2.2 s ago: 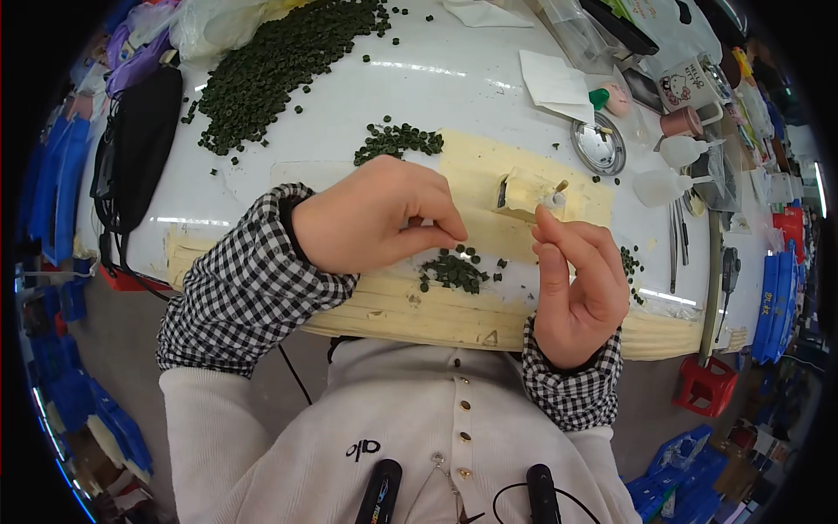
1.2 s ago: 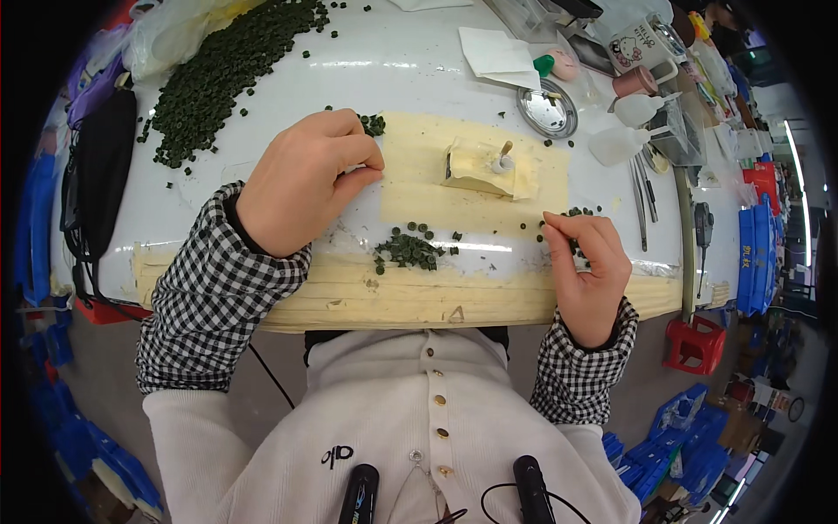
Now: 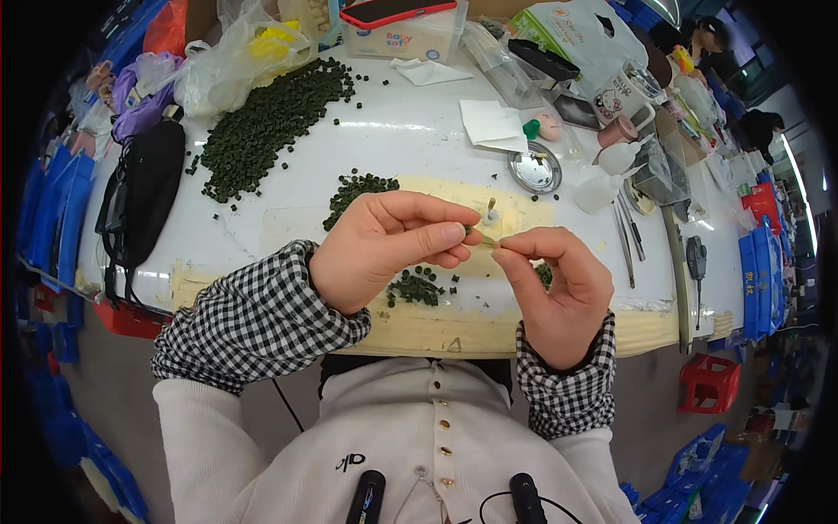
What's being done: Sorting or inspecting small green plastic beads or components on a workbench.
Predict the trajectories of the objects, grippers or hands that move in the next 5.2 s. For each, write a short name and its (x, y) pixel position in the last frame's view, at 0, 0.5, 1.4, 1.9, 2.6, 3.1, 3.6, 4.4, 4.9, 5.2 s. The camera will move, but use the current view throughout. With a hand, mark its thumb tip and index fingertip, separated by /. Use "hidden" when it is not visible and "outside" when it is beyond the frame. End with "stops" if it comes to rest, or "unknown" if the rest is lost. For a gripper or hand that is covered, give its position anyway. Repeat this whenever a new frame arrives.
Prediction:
needle tool with tan handle: (491, 206) (491, 206) (491, 206) (491, 206) (491, 206) (491, 206) (491, 206) (487, 225) (486, 227) (504, 208)
left hand: (447, 229)/(469, 216) (445, 249)/(455, 235) (437, 233)/(450, 213) (430, 235)/(447, 216) stops
right hand: (501, 258)/(509, 244) (472, 249)/(473, 236) (467, 259)/(460, 226) (465, 258)/(459, 223) (469, 253)/(461, 223) (470, 254)/(461, 224) (505, 212)/(511, 194) (503, 212)/(498, 208) (503, 211)/(502, 208) (515, 197)/(524, 197)

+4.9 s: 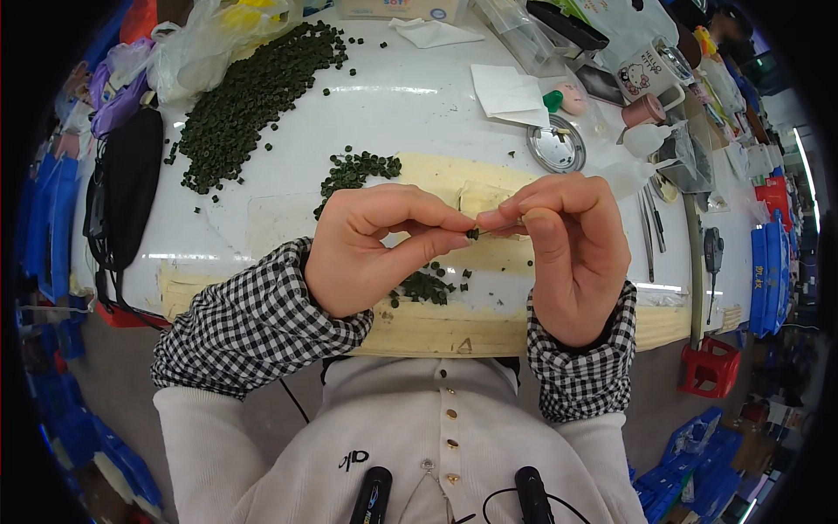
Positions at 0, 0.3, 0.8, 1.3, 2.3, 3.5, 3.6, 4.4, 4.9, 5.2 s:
needle tool with tan handle: (508, 227) (525, 196) (512, 194) stops
small green plastic bead: (473, 233) (470, 230) (465, 216) (464, 223) hidden hidden hidden hidden hidden hidden
small green plastic cap: hidden hidden hidden hidden hidden hidden hidden (496, 250) (494, 253) (476, 260)
left hand: (445, 246)/(462, 230) (443, 242)/(461, 223) (442, 231)/(458, 211) (435, 235)/(456, 218) (411, 232)/(411, 224) (398, 209)/(393, 202) (424, 210)/(422, 207) (440, 239)/(458, 230) (445, 247)/(462, 236) (450, 254)/(464, 246)
right hand: (530, 209)/(527, 203) (539, 185)/(550, 185) (495, 242)/(491, 213) (480, 257)/(475, 222) (552, 263)/(554, 253) (509, 279)/(510, 265) (503, 280)/(504, 266) (501, 259)/(492, 238) (494, 266)/(491, 243) (478, 273)/(477, 251)

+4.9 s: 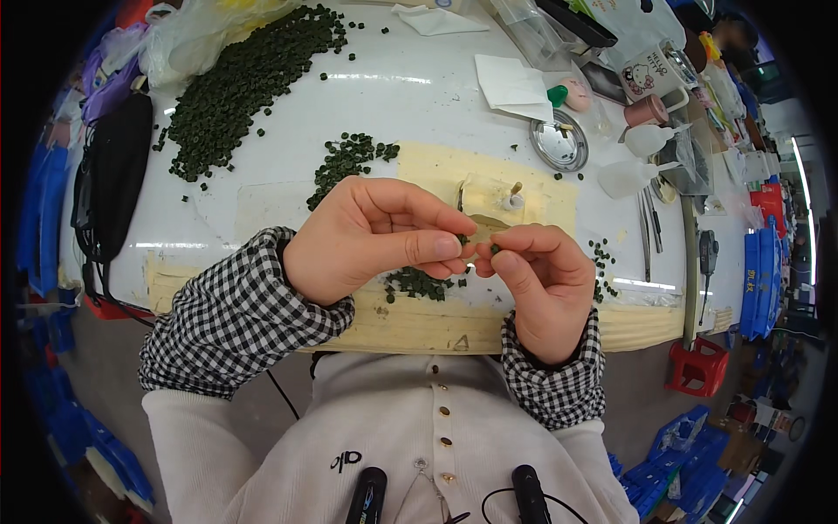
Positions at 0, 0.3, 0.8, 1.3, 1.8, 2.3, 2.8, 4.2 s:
small green plastic bead: (463, 240) (468, 251) (464, 266) (475, 254) (464, 224) (461, 230) (457, 224) (459, 234)
small green plastic cap: (495, 249) (476, 256) (468, 265) (478, 253) (468, 224) (465, 230) (460, 224) (463, 234)
left hand: (445, 242)/(463, 230) (450, 250)/(465, 241) (453, 250)/(459, 264) (456, 252)/(465, 248) (436, 234)/(453, 219) (435, 235)/(454, 223) (431, 230)/(448, 216) (435, 237)/(445, 236)
right hand: (495, 263)/(493, 239) (478, 270)/(478, 247) (472, 276)/(473, 254) (477, 274)/(481, 246) (472, 268)/(469, 230) (470, 270)/(463, 235) (535, 196)/(546, 174) (479, 246)/(479, 227)

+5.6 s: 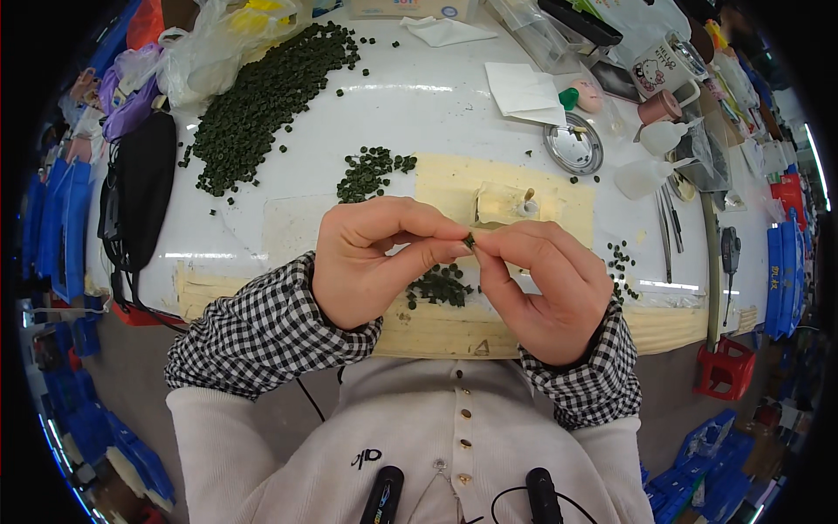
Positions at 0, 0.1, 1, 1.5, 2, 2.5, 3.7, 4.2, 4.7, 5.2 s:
needle tool with tan handle: (529, 195) (529, 195) (529, 195) (529, 195) (529, 195) (529, 195) (565, 198) (519, 234) (521, 235) (530, 195)
small green plastic bead: (469, 241) (469, 242) (466, 227) (465, 224) (466, 225) (467, 226) (468, 225) (477, 241) (477, 242) (470, 227)
small green plastic cap: (471, 241) (471, 242) (470, 227) (467, 224) (469, 225) (470, 226) (472, 224) (480, 241) (480, 242) (473, 227)
left hand: (445, 251)/(459, 236) (447, 252)/(462, 234) (438, 235)/(458, 219) (445, 238)/(461, 216) (437, 237)/(458, 220) (441, 237)/(461, 214) (441, 234)/(459, 217) (449, 250)/(468, 235) (446, 250)/(468, 236) (442, 238)/(460, 225)
right hand: (488, 252)/(491, 234) (487, 252)/(490, 234) (490, 253)/(481, 217) (484, 259)/(471, 220) (481, 259)/(469, 219) (483, 260)/(472, 219) (578, 205)/(587, 186) (530, 229)/(526, 210) (536, 230)/(535, 209) (542, 196)/(551, 187)

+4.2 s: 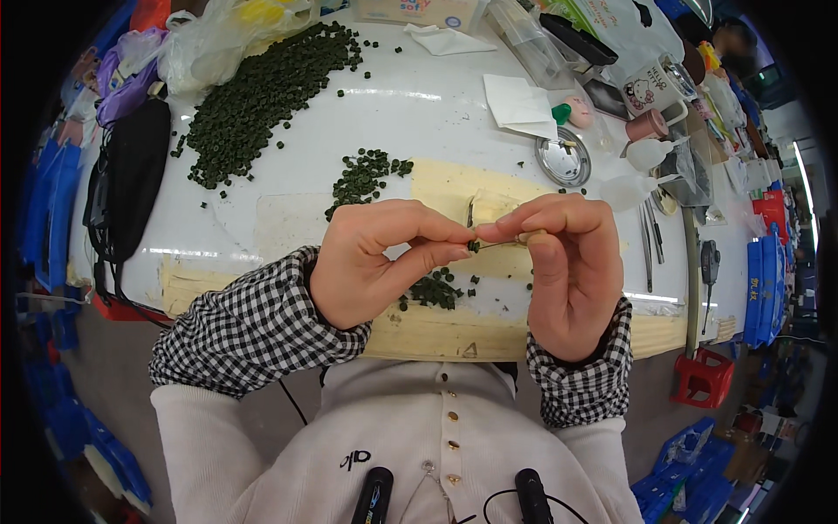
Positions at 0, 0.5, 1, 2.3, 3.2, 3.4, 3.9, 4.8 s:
needle tool with tan handle: (517, 238) (519, 239) (523, 204) stops
small green plastic bead: (473, 245) (473, 246) (467, 231) (466, 231) (468, 263) (452, 287) hidden hidden
small green plastic cap: (475, 245) (475, 246) (470, 231) (468, 231) (470, 262) hidden hidden hidden
left hand: (445, 252)/(464, 238) (442, 252)/(465, 239) (439, 240)/(457, 229) (439, 242)/(456, 222) (447, 268)/(461, 253) (439, 285)/(452, 275) (394, 205)/(393, 195) (413, 221)/(415, 217)
right hand: (527, 234)/(525, 216) (534, 235)/(533, 216) (535, 205)/(544, 197) (494, 271)/(471, 229) (551, 250)/(551, 226) (546, 281)/(550, 271) (540, 283)/(547, 277) (524, 285)/(528, 265)

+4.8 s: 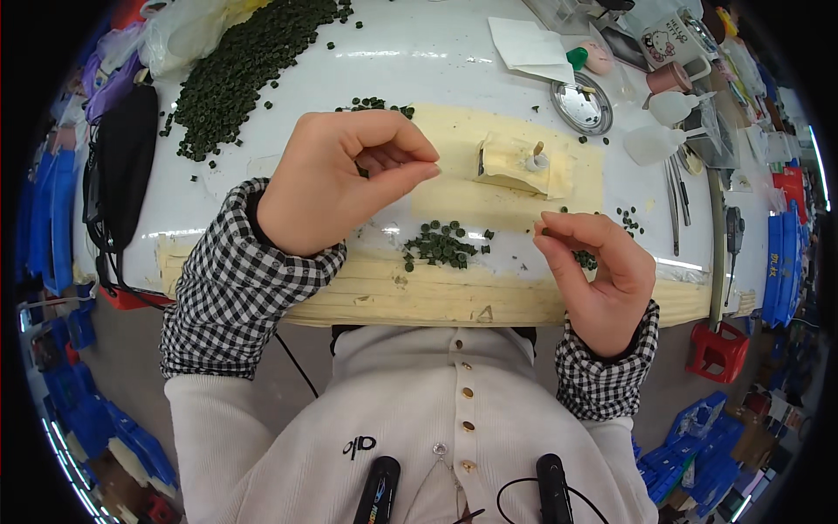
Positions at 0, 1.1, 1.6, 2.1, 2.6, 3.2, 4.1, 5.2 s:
small green plastic bead: hidden (482, 209) (485, 217) (474, 196) (476, 195) (474, 195) (472, 183) (478, 202)
small green plastic cap: hidden (505, 211) (492, 214) (479, 196) (481, 195) (479, 195) (477, 183) (483, 202)
left hand: (416, 173)/(418, 168) (459, 229)/(468, 200) (457, 239)/(470, 216) (452, 213)/(456, 187) (449, 212)/(462, 184) (440, 210)/(459, 185) (444, 199)/(459, 174) (453, 210)/(460, 195)
right hand: (544, 243)/(548, 220) (510, 227)/(498, 202) (496, 223)/(488, 211) (483, 233)/(482, 177) (483, 236)/(483, 172) (481, 236)/(483, 171) (496, 233)/(489, 178) (502, 218)/(497, 194)

